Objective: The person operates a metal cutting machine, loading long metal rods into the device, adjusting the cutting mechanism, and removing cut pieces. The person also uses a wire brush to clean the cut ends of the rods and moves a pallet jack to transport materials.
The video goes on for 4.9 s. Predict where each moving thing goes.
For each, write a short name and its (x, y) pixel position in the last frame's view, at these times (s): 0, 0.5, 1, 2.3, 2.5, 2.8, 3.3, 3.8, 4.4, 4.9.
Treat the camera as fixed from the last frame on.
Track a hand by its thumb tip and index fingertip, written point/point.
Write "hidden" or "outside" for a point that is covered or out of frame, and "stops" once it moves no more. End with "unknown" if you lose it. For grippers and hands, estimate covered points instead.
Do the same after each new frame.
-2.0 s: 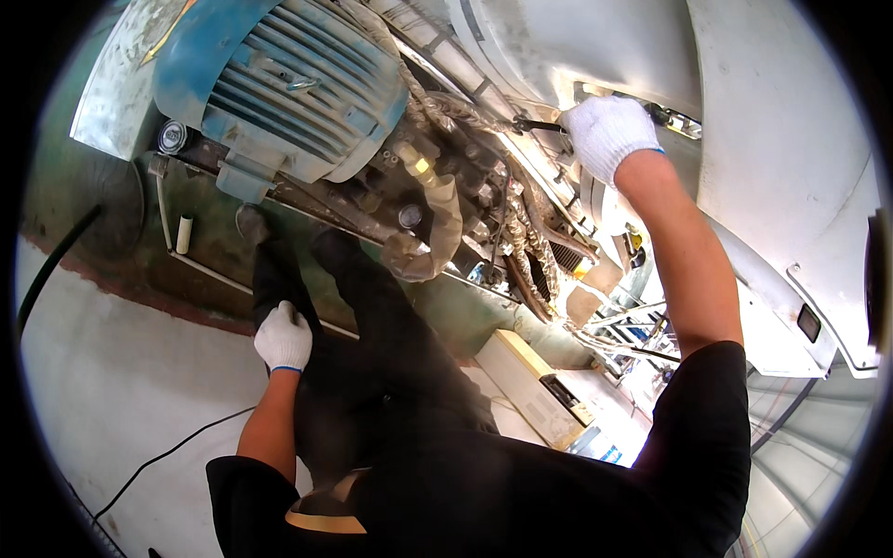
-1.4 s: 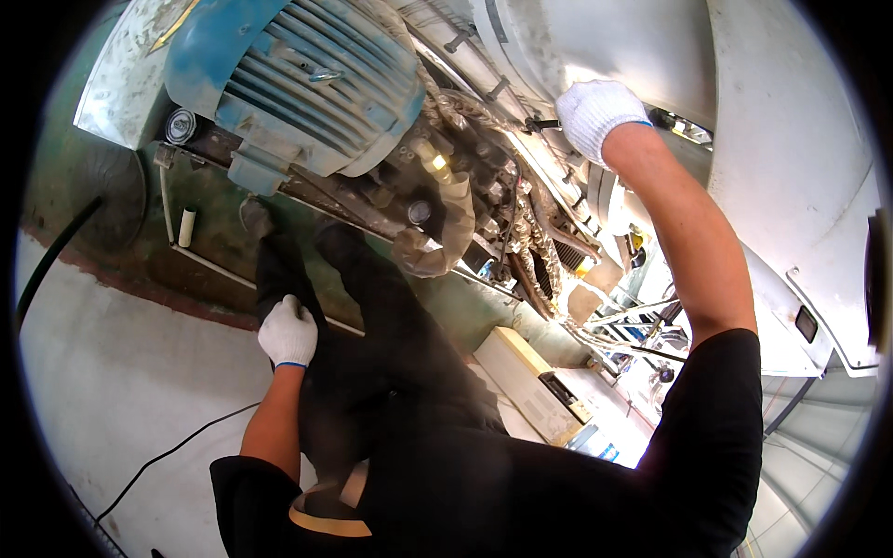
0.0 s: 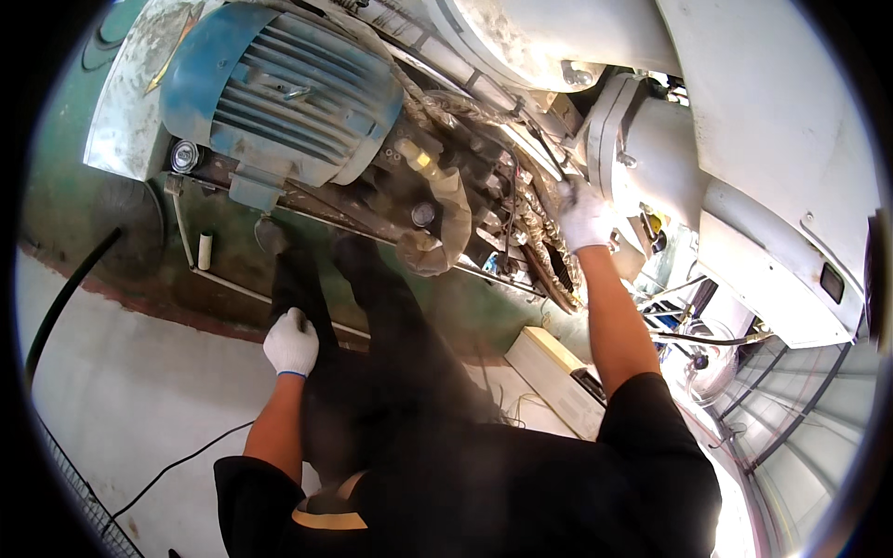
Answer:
open-end steel wrench: (548, 156) (547, 120) (544, 125) hidden hidden hidden (850, 305) hidden hidden (833, 334)
left hand: (305, 320)/(301, 320) (308, 318)/(303, 320) (308, 316)/(303, 318) (306, 318)/(302, 316) (301, 326)/(294, 321) (297, 329)/(288, 320) (295, 266)/(287, 257) (289, 313)/(278, 307) (266, 312)/(254, 301) (272, 292)/(260, 275)
right hand: (561, 184)/(566, 175) (585, 129)/(580, 128) (582, 139)/(575, 134) (532, 159)/(536, 163) (522, 161)/(527, 162) (528, 208)/(532, 211) (851, 300)/(863, 288) unknown

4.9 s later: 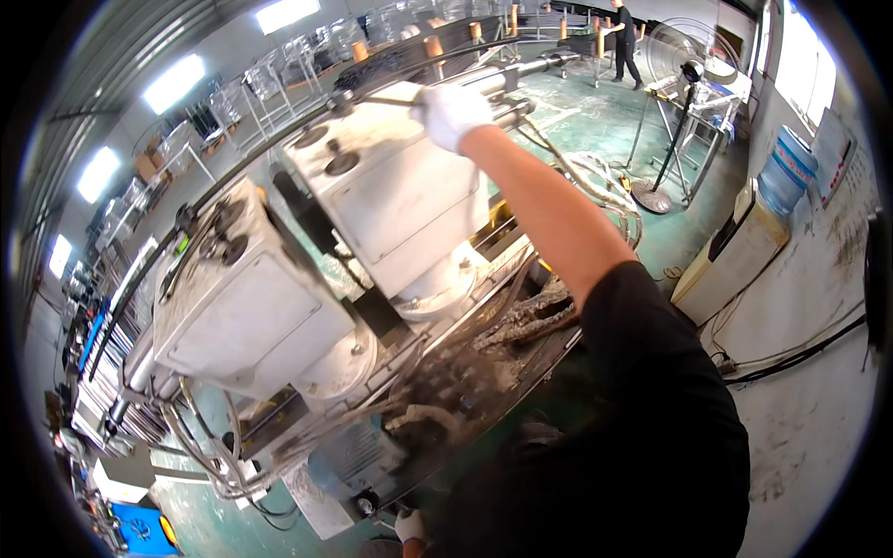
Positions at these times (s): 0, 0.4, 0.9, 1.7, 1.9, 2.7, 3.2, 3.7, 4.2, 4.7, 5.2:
open-end steel wrench: (395, 102) (382, 115) hidden hidden hidden hidden hidden hidden hidden hidden hidden
left hand: (417, 508)/(414, 508) (479, 501)/(474, 504) (497, 455)/(493, 456) (632, 301)/(628, 302) (659, 269)/(655, 272) (646, 190)/(645, 192) (605, 166)/(604, 171) (570, 166)/(569, 173) (534, 156)/(535, 162) (454, 138)/(454, 145) (346, 138)/(342, 140)
right hand: (414, 113)/(422, 111) (395, 100)/(399, 93) (618, 255)/(619, 256) (707, 290)/(707, 295) (712, 309)/(713, 314) (701, 235)/(703, 241) (666, 183)/(668, 188) (563, 109)/(563, 112) (516, 124)/(516, 127) (412, 130)/(410, 134) (339, 178)/(339, 182)

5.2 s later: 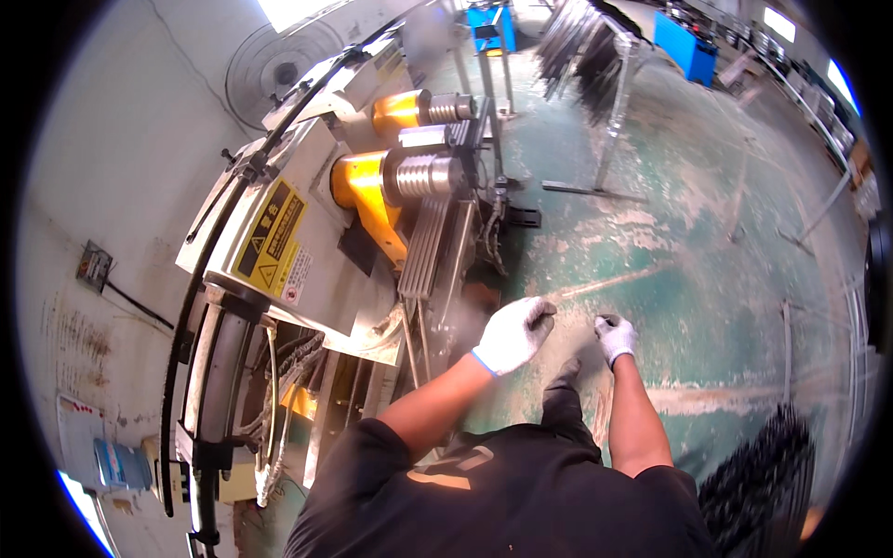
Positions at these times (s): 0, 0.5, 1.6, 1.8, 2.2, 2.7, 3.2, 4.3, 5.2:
L-shaped hex key: hidden hidden hidden hidden hidden hidden hidden (510, 87) (510, 28)
left hand: (549, 321)/(550, 312) (511, 181)/(509, 171) (467, 139)/(461, 133) (467, 140)/(460, 135) (467, 140)/(459, 135) (465, 131)/(458, 126) (466, 139)/(459, 133) (452, 144)/(444, 148) (475, 41)/(477, 46)
right hand: (597, 321)/(600, 322) (540, 150)/(541, 151) (341, 65)/(329, 68) (341, 68)/(328, 73) (337, 71)/(330, 74) (337, 72)/(333, 70) (338, 71)/(332, 71) (527, 94)/(517, 92) (515, 30)/(513, 30)

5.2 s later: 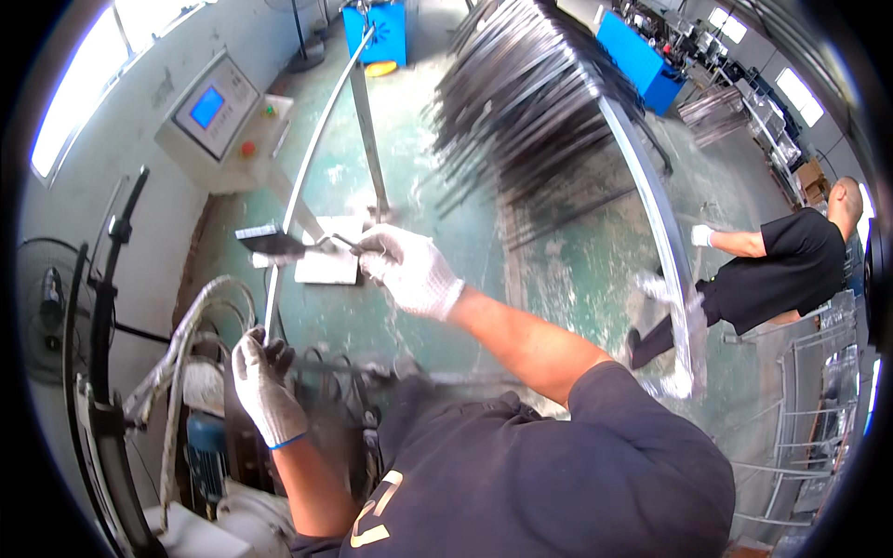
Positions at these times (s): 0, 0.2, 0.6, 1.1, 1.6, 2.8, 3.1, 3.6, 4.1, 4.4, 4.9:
L-shaped hex key: (349, 244) (326, 183) (264, 186) (273, 252) (293, 260) (292, 265) (296, 252) (304, 254) (317, 271) hidden hidden
dark metal stop plate: (271, 243) (271, 243) (270, 243) (267, 242) (267, 246) (254, 235) (256, 237) (239, 225) (237, 225) (243, 230) (235, 226)
left hand: (249, 341)/(261, 335) (268, 280)/(277, 284) (273, 243)/(276, 260) (298, 240)/(278, 264) (306, 252)/(280, 275) (302, 247)/(283, 269) (309, 249)/(283, 278) (295, 232)/(281, 265) (297, 245)/(282, 267) (306, 248)/(288, 279) (307, 246)/(289, 285)
right hand: (364, 262)/(358, 251) (341, 190)/(331, 181) (267, 191)/(259, 192) (268, 247)/(271, 254) (286, 257)/(296, 261) (298, 255)/(303, 256) (294, 255)/(298, 262) (304, 249)/(313, 247) (315, 271)/(312, 267) (306, 309)/(305, 308) (293, 315)/(301, 317)

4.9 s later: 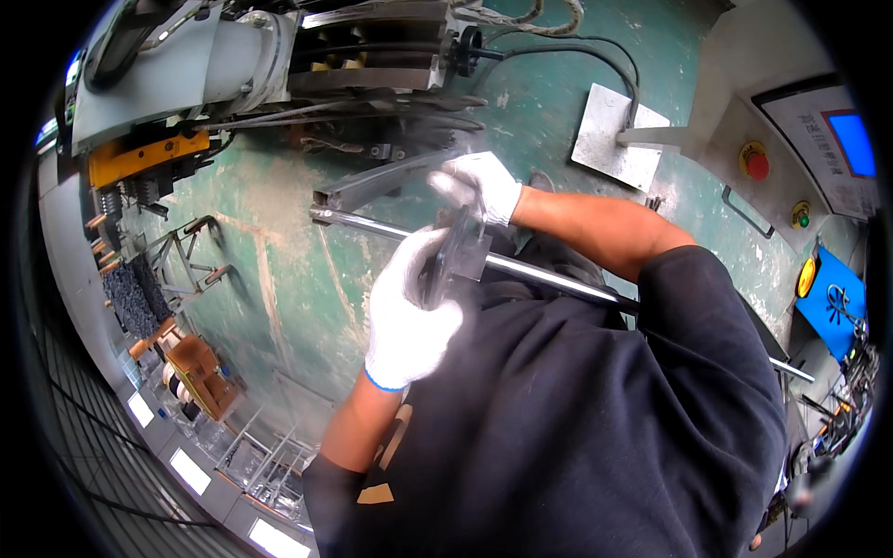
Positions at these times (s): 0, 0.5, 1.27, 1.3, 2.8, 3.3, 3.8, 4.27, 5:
tape measure: hidden hidden hidden hidden (78, 107) (110, 171) (154, 229) (164, 240) (141, 236)
dark metal stop plate: (452, 255) (407, 241) (399, 247) (393, 253) hidden hidden (388, 263) stops
left hand: (461, 301)/(436, 227) (410, 283)/(403, 217) (430, 274)/(410, 220) (424, 272)/(405, 219) (169, 251)/(163, 241) (137, 232)/(127, 224) (158, 257)/(135, 239) (171, 255)/(167, 229) (152, 227)/(154, 223)
right hand: (432, 181)/(437, 183) (421, 179)/(432, 180) (493, 208)/(492, 186) (496, 208)/(489, 182) unknown

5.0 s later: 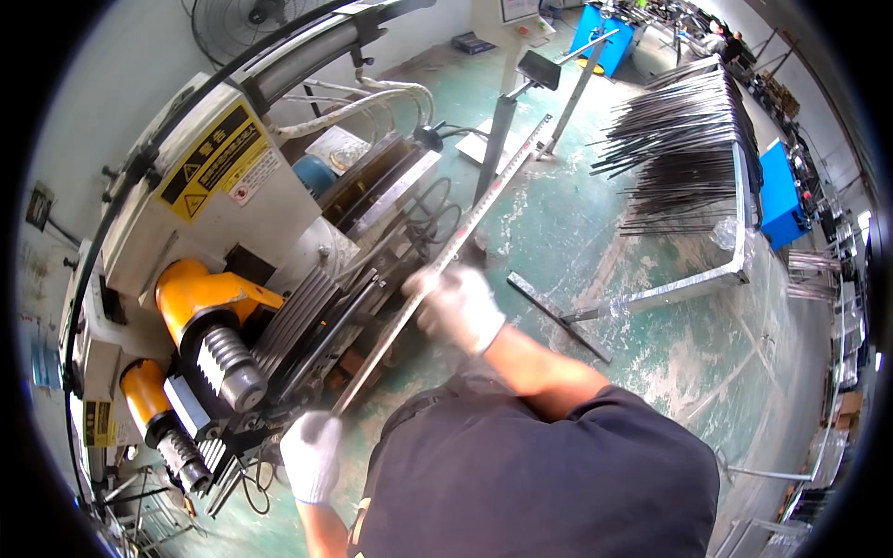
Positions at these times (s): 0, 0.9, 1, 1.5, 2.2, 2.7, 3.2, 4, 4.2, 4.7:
tape measure: (326, 423) (254, 428) (253, 426) (254, 421) (267, 417) (267, 418) (266, 418) (304, 380) (310, 329) (289, 318)
left hand: (333, 421)/(329, 420) (264, 417)/(261, 424) (264, 417)/(261, 424) (264, 404)/(260, 415) (272, 402)/(265, 409) (273, 403)/(266, 407) (274, 402)/(267, 408) (318, 363)/(306, 364) (323, 317)/(312, 319) (295, 309)/(286, 311)
right hand: (431, 267)/(421, 282) (468, 152)/(468, 168) (466, 152)/(468, 165) (466, 150)/(464, 162) (466, 148)/(462, 160) (466, 148)/(462, 160) (465, 146)/(462, 159) (417, 195)/(412, 214) (372, 247)/(374, 267) (471, 275)/(471, 286)

